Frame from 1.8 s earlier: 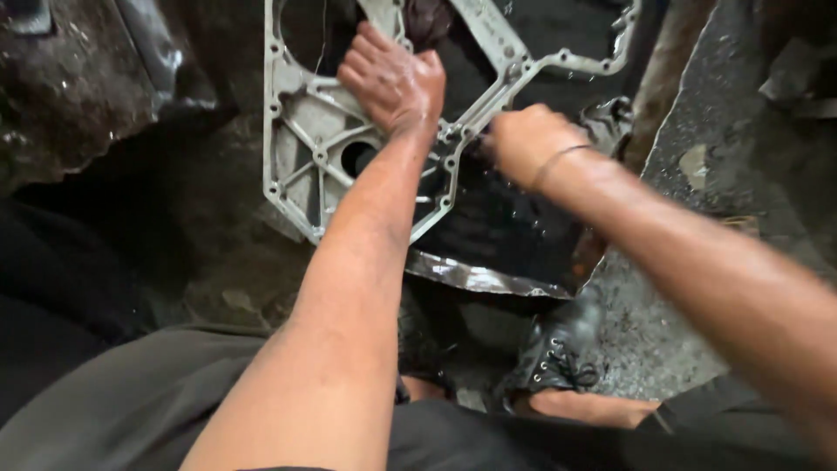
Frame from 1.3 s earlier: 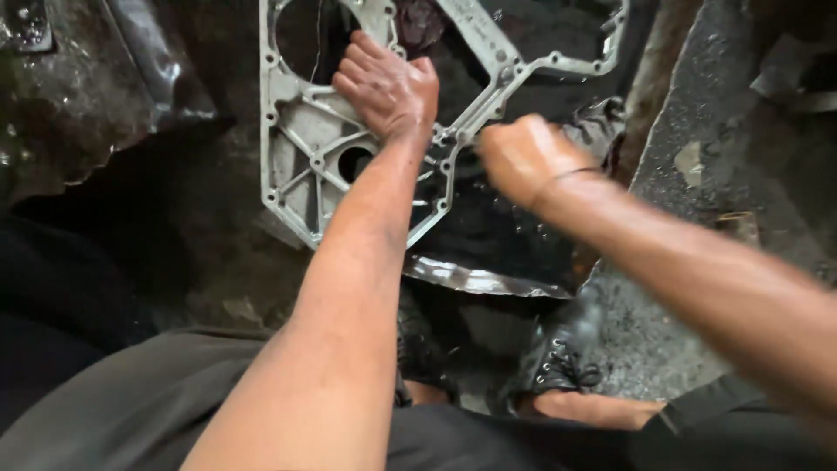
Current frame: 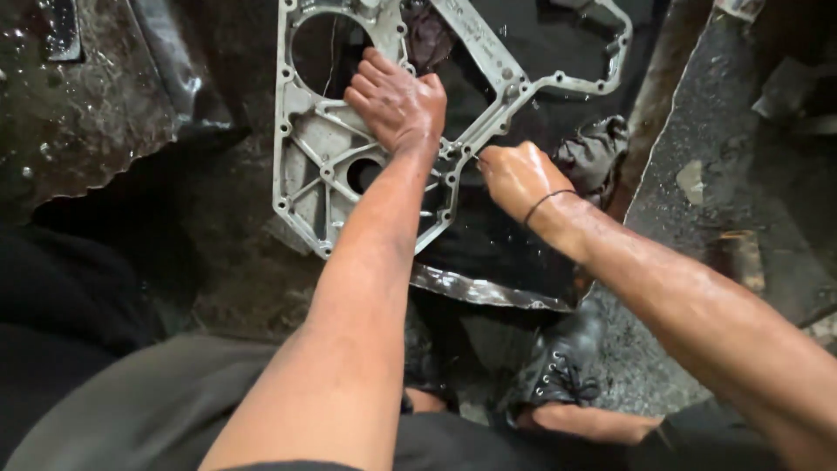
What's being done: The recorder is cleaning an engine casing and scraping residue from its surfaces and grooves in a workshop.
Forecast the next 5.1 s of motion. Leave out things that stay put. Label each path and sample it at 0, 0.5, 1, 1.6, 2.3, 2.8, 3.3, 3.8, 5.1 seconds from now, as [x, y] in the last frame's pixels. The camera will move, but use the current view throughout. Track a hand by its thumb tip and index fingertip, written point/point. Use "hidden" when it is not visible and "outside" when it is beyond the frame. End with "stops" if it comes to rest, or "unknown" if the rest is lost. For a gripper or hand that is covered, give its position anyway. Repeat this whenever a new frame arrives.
long wire-handled brush: [479, 158] [491, 158] [500, 146] [479, 159] [500, 142] [502, 151] [485, 156] [474, 156] [486, 149]

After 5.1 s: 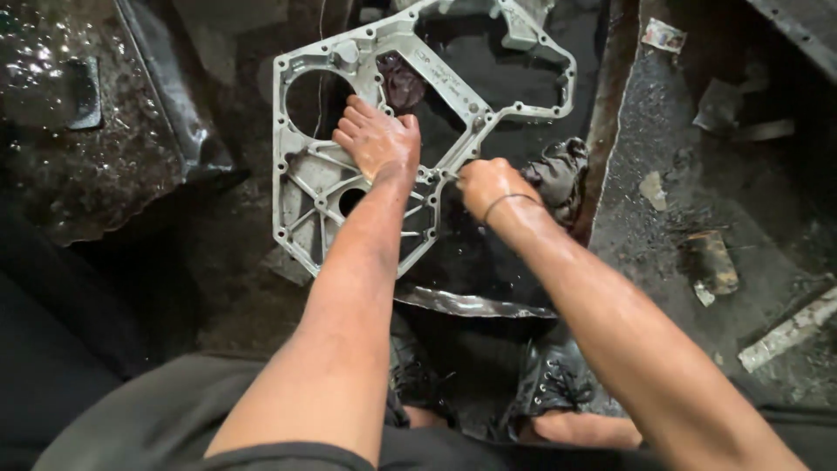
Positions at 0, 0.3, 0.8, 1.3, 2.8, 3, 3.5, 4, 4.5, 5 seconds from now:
right hand: [476, 180]/[476, 180] [461, 189]/[467, 193] [461, 182]/[465, 185] [479, 181]/[476, 178] [460, 176]/[465, 183] [464, 174]/[468, 180] [460, 178]/[467, 189] [461, 175]/[466, 188] [463, 174]/[470, 189] [458, 180]/[467, 193]

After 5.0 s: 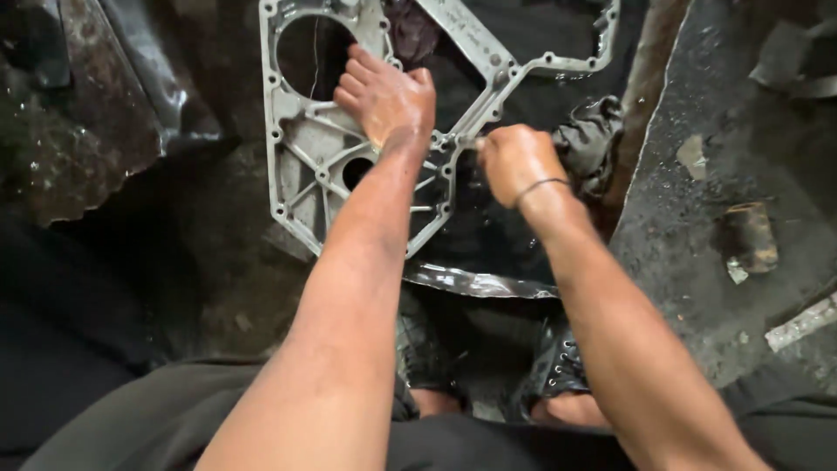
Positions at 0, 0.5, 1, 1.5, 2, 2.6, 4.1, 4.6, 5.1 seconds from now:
long wire-handled brush: [476, 144] [468, 147] [474, 143] [475, 151] [479, 153] [540, 180] [553, 265] stops
grey rag: [588, 141] [588, 141] [588, 141] [588, 141] [588, 141] [588, 141] [470, 113] [455, 144] [479, 177]
right hand: [471, 146]/[481, 161] [474, 153]/[477, 155] [477, 154]/[477, 152] [482, 146]/[479, 148] [487, 155]/[481, 157] [530, 176]/[519, 192] [468, 130]/[484, 94] [447, 160]/[462, 135] [484, 207]/[504, 180]

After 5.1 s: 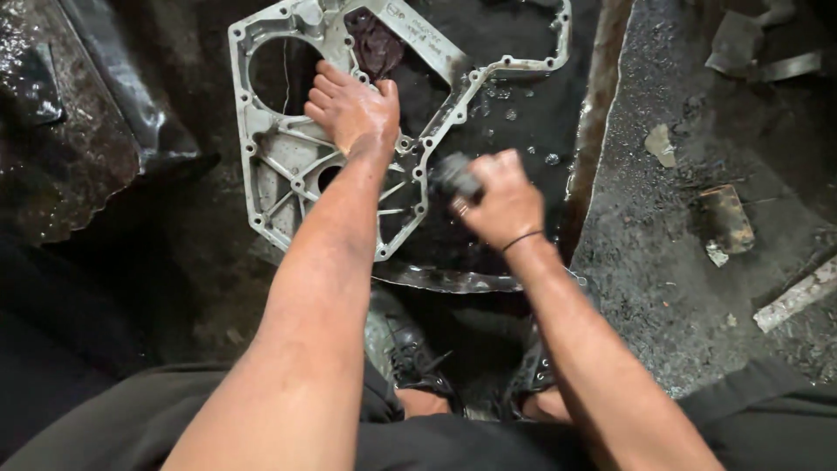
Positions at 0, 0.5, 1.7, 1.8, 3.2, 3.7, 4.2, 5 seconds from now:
silver engine casing: [379, 107] [378, 107] [408, 94] [413, 92] [380, 87] [377, 94] [372, 89] [393, 94]
long wire-handled brush: [570, 272] [570, 272] [555, 80] [562, 72] [488, 169] [518, 213] [512, 195] [492, 189]
grey rag: [458, 177] [527, 116] stops
left hand: [378, 81]/[315, 63] [377, 81]/[313, 64] [406, 74]/[360, 64] [408, 70]/[366, 59] [382, 68]/[340, 39] [381, 79]/[340, 35] [370, 68]/[339, 44] [376, 66]/[348, 42]
right hand: [457, 201]/[474, 174] [474, 206]/[469, 179] [466, 110]/[470, 123] [468, 113]/[471, 124] [490, 130]/[497, 133] [459, 141]/[464, 134] [453, 145]/[458, 144] [466, 143]/[473, 144]

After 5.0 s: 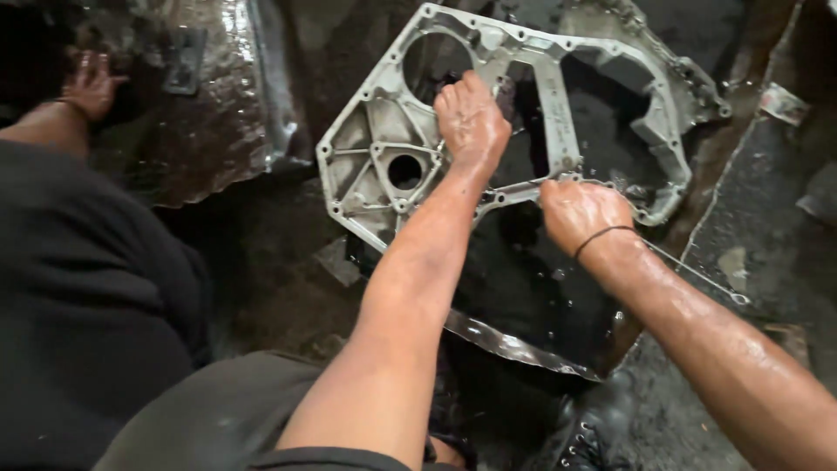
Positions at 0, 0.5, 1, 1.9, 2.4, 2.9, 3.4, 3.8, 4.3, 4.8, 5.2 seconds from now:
silver engine casing: [494, 137] [495, 127] [485, 143] [480, 140] [480, 143] [481, 147] [484, 142] [479, 141] [479, 139] [474, 158] [476, 147]
long wire-handled brush: [641, 241] [573, 244] [598, 192] [581, 269] [571, 232] [578, 270] [562, 224] [595, 259] [575, 214] [552, 219] [584, 249]
left hand: [488, 109]/[471, 82] [490, 114]/[459, 66] [483, 119]/[457, 73] [482, 117]/[454, 69] [478, 117]/[452, 72] [482, 117]/[455, 69] [478, 117]/[453, 71] [481, 112]/[454, 66] [481, 114]/[452, 68] [477, 123]/[450, 79] [474, 121]/[447, 77]
right hand: [555, 200]/[559, 204] [544, 199]/[544, 205] [576, 181]/[578, 176] [545, 198]/[546, 206] [544, 202]/[548, 201] [560, 197]/[555, 210] [538, 198]/[541, 198] [574, 192]/[562, 204] [549, 192]/[551, 190] [541, 206]/[538, 211] [555, 194]/[559, 195]

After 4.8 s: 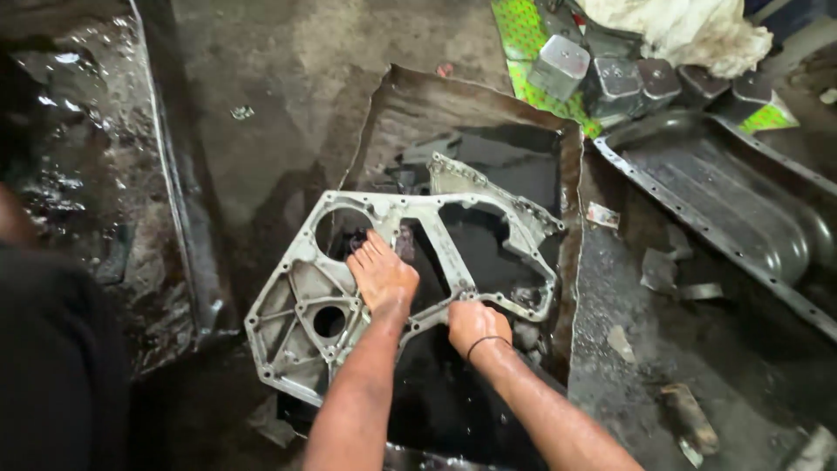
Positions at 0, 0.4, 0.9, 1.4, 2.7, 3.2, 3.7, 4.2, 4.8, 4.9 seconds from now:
long wire-handled brush: [471, 324] [500, 346] [473, 311] [505, 315] [543, 275] [506, 300] [547, 260] [538, 351] [469, 280] [473, 285]
right hand: [459, 315]/[459, 320] [466, 303]/[470, 304] [458, 312]/[461, 316] [484, 288]/[488, 294] [477, 290]/[481, 291] [491, 273]/[491, 284] [481, 288]/[482, 289] [495, 284]/[494, 300] [477, 287]/[487, 289] [475, 288]/[479, 294]

